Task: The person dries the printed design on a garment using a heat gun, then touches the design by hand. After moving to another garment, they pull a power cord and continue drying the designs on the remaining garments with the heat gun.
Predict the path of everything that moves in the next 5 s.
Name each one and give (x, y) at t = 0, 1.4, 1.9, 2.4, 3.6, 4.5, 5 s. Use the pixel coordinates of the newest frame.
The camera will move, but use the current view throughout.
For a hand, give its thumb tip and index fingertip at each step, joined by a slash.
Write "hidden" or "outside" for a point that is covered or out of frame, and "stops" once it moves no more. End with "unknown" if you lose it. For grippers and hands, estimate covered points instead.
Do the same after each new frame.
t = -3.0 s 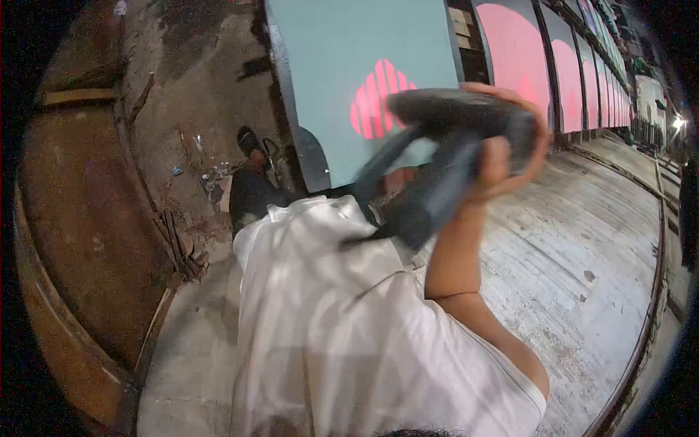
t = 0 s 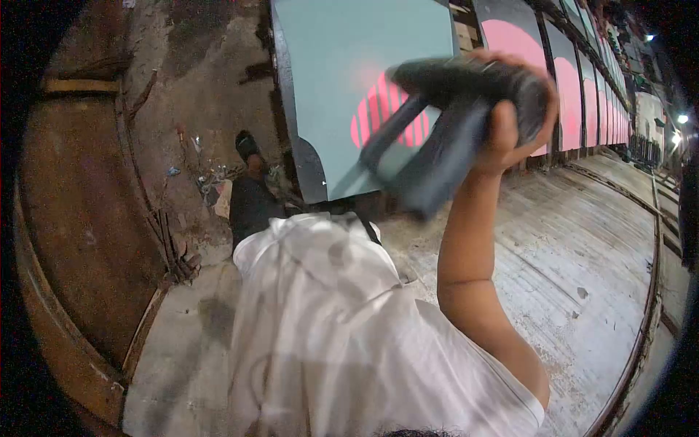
black heat gun: (464, 109) (443, 221) (423, 220) (400, 219) (139, 379) (322, 335) (371, 313)
power cord with white socket: hidden hidden hidden (72, 69) (630, 237) (509, 256) (533, 245)
right hand: (488, 106)/(530, 66) (472, 220)/(519, 187) unknown

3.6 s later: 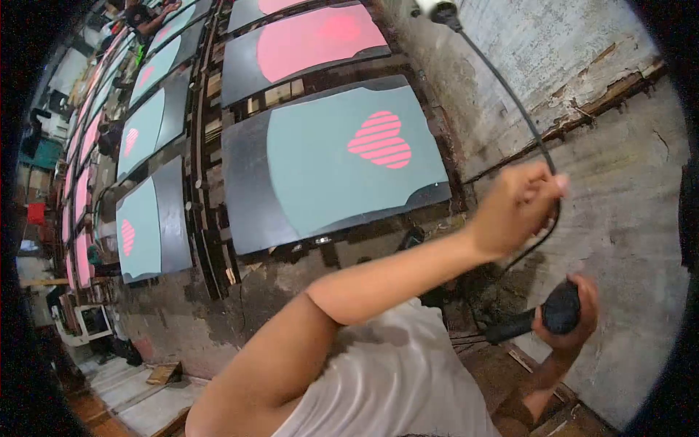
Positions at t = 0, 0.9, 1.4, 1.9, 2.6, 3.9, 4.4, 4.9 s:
black heat gun: (552, 314) (537, 185) (525, 148) (535, 142) (390, 107) (557, 149) (572, 140) (561, 129)
power cord with white socket: (440, 11) (465, 37) (450, 18) (434, 18) outside (485, 7) (509, 22) (469, 10)
left hand: (564, 180)/(551, 207) (535, 142)/(529, 150) (538, 126)/(527, 120) (534, 112)/(522, 108) (570, 157)/(558, 158) (563, 157)/(553, 136) (561, 160)/(560, 131) (559, 154)/(554, 135)
right hand: (541, 306)/(577, 283) (547, 185)/(534, 177) (556, 157)/(540, 155) (557, 153)/(554, 140) (407, 95)/(389, 55) (566, 140)/(575, 122) (585, 136)/(589, 119) (570, 131)/(577, 110)

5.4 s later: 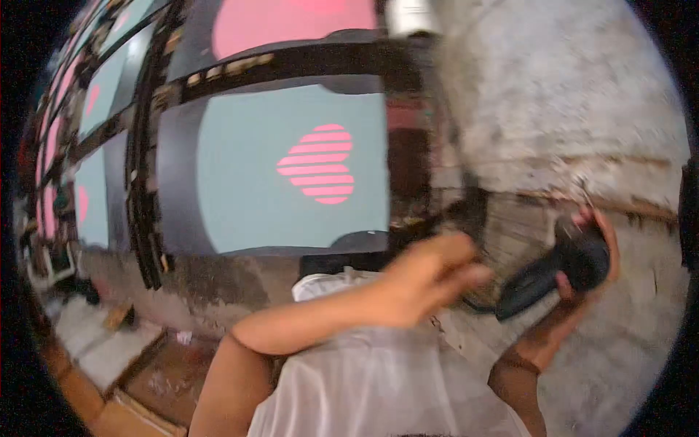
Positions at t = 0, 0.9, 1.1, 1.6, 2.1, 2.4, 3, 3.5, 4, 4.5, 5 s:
black heat gun: (570, 262) (503, 240) (488, 236) (505, 205) (499, 205) (493, 208) (502, 213) (504, 214) (503, 209) (512, 211) (507, 210)
power cord with white socket: (412, 16) (415, 30) (399, 41) (456, 28) (451, 24) (426, 23) (435, 9) (445, 14) (438, 18) (452, 7) (440, 8)
left hand: (477, 277)/(459, 275) (463, 246)/(465, 233) (449, 244)/(451, 233) (352, 245)/(349, 223) (355, 161)/(324, 116) (355, 166)/(327, 123) unknown
right hand: (563, 270)/(597, 213) (499, 267)/(467, 187) (486, 263)/(446, 194) (487, 235)/(486, 178) (485, 231)/(484, 169) (481, 235)/(476, 166) (490, 234)/(488, 165) (489, 230)/(494, 168) (488, 228)/(491, 164) (497, 223)/(505, 157) (489, 224)/(497, 156)

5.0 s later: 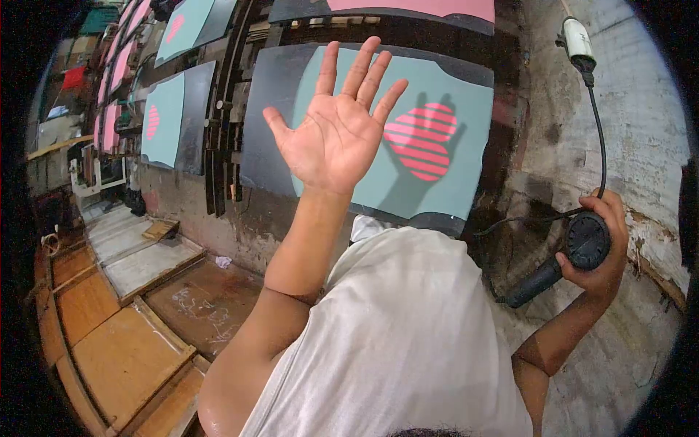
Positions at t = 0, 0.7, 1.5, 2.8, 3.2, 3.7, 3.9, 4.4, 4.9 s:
black heat gun: (580, 247) (572, 245) (563, 280) (479, 312) (375, 309) (317, 369) (337, 406) (289, 402) (199, 315)
power cord with white socket: (578, 43) (571, 40) (603, 55) (516, 49) (379, 20) (109, 214) (93, 234) (58, 214) (96, 200)
left hand: (258, 105)/(338, 39) (470, 153)/(458, 100) (316, 103)/(462, 66) (117, 235)/(100, 165) (245, 95)/(351, 72) (145, 217)/(162, 257) (102, 232)/(116, 249) (58, 214)/(68, 221) (55, 184)/(62, 189)
right hand: (562, 252)/(588, 197) (553, 250)/(582, 196) (543, 287)/(581, 237) (461, 312)/(497, 281) (363, 308)/(395, 274) (310, 363)/(332, 368) (329, 394)/(353, 409) (290, 399)/(301, 412) (193, 310)/(201, 323)

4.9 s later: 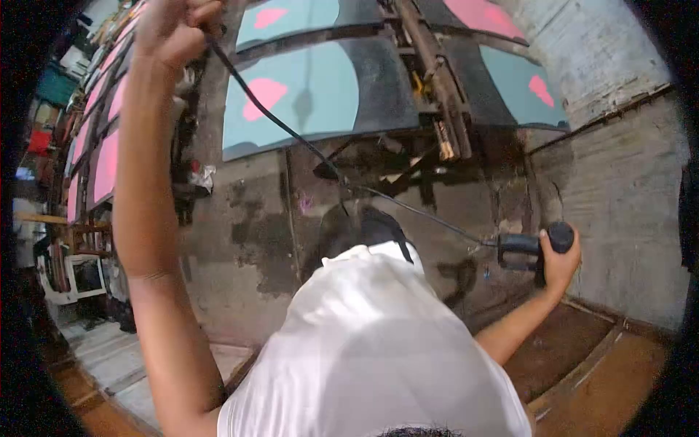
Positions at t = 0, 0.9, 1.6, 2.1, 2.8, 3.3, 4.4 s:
black heat gun: (544, 245) (361, 196) (138, 134) (150, 109) (132, 113) (159, 130) (200, 102)
power cord with white socket: (251, 96) (161, 51) (180, 26) (194, 29) (196, 40) (173, 49) (155, 78)
left hand: outside (146, 85)/(153, 86) (164, 59)/(170, 71) (163, 66)/(172, 72) (198, 7)/(207, 16) outside/(197, 8) (156, 31)/(164, 29)
right hand: (545, 232)/(567, 225) (361, 187)/(390, 175) (138, 143)/(145, 113) (146, 117)/(163, 90) (151, 97)/(168, 73) (151, 137)/(164, 127) (193, 101)/(223, 86)

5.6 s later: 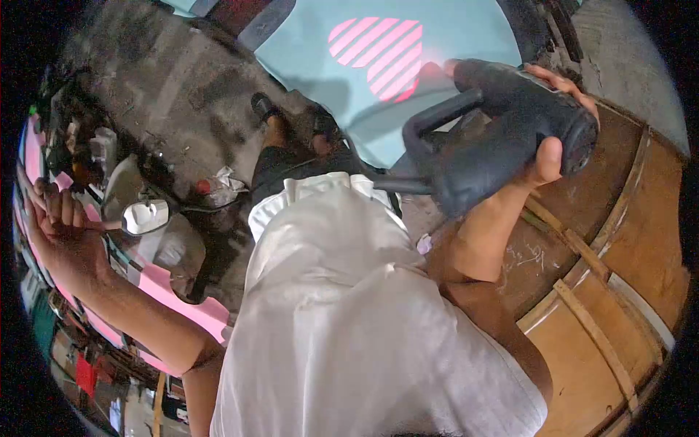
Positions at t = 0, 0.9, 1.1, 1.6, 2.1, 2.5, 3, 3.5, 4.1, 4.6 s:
black heat gun: (513, 126) (452, 181) (472, 159) (486, 89) (453, 156) (513, 90) (499, 50) (466, 131) (473, 64) (427, 111)
left hand: (38, 216)/(46, 183) (38, 207)/(47, 182) (40, 214)/(47, 185) (38, 211)/(45, 179) (34, 231)/(39, 190) (33, 232)/(38, 184) (32, 235)/(40, 180) (32, 218)/(40, 174) (36, 208)/(45, 174) (38, 209)/(47, 176)
right hand: (535, 163)/(564, 94) (488, 213)/(525, 110) (511, 203)/(545, 104) (514, 130)/(548, 43) (483, 215)/(517, 94) (542, 128)/(572, 60) (531, 73)/(558, 12) (489, 206)/(534, 76) (517, 84)/(544, 2) (463, 169)/(512, 44)

